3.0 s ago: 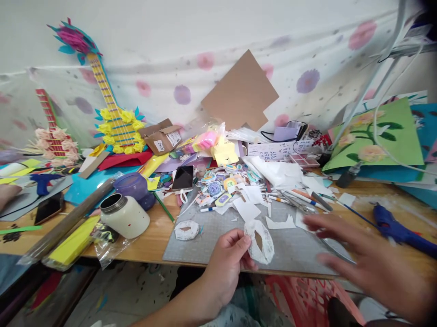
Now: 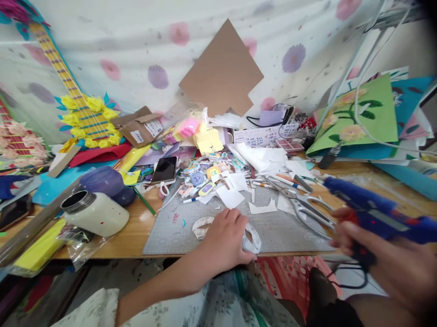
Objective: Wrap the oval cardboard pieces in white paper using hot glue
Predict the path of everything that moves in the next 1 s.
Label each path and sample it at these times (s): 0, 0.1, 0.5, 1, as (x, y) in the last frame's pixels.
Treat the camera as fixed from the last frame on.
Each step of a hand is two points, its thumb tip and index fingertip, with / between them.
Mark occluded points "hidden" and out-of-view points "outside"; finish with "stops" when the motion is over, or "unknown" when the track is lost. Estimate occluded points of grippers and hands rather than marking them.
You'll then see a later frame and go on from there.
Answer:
white paper-wrapped cardboard oval: (250, 239) (251, 239) (255, 240) (247, 254)
blue hot glue gun: hidden (345, 217) (290, 216) (288, 227)
left hand: (252, 261)/(250, 224) (253, 261)/(251, 220) (257, 265)/(250, 216) (266, 306)/(239, 219)

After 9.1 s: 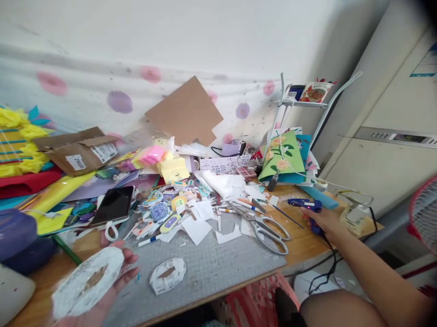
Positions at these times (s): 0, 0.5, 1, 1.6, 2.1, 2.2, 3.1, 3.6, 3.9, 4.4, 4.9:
white paper-wrapped cardboard oval: hidden (102, 282) (119, 278) (123, 283) (123, 278) (123, 277) (136, 282) (139, 280) (139, 272) (137, 259) (146, 256)
white paper-wrapped cardboard oval: (168, 274) (168, 274) (168, 274) (168, 275) (170, 275) (172, 274) (168, 270) (164, 282) (167, 269) (169, 255) (173, 256)
blue hot glue gun: (311, 209) (304, 213) (292, 220) stops
large silver scissors: (258, 224) (258, 224) (258, 224) (258, 224) (258, 224) (258, 224) (258, 224) (258, 224) (258, 224) (258, 227) (241, 255)

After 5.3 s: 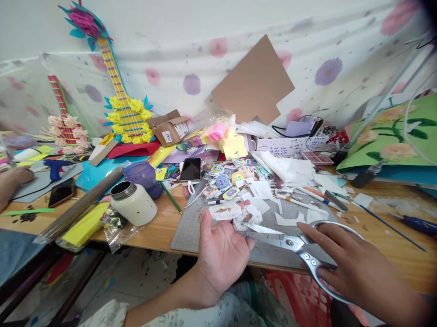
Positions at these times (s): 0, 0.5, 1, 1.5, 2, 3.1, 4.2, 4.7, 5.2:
white paper-wrapped cardboard oval: (225, 212) (228, 215) (229, 215) (228, 217) (219, 216) (258, 245) (267, 229) (269, 229) (272, 229)
white paper-wrapped cardboard oval: (247, 219) (252, 223) (254, 226) (255, 228) (245, 226) (286, 254) (274, 246) stops
large silver scissors: (298, 245) (292, 244) (293, 243) (294, 247) (308, 225) (289, 216) stops
left hand: (208, 207)/(238, 197) (209, 210)/(241, 198) (212, 210)/(243, 201) (212, 211)/(241, 203) (201, 212)/(230, 203) (256, 282)/(270, 229) (273, 263)/(277, 257) (264, 241)/(270, 248) (273, 246)/(271, 248)
right hand: (321, 257)/(299, 227) (318, 254)/(296, 226) (320, 252)/(296, 228) (323, 255)/(299, 233) (324, 232)/(311, 214) (302, 244)/(296, 240) (285, 237)/(281, 233) (280, 270)/(272, 219) (280, 244)/(277, 235)

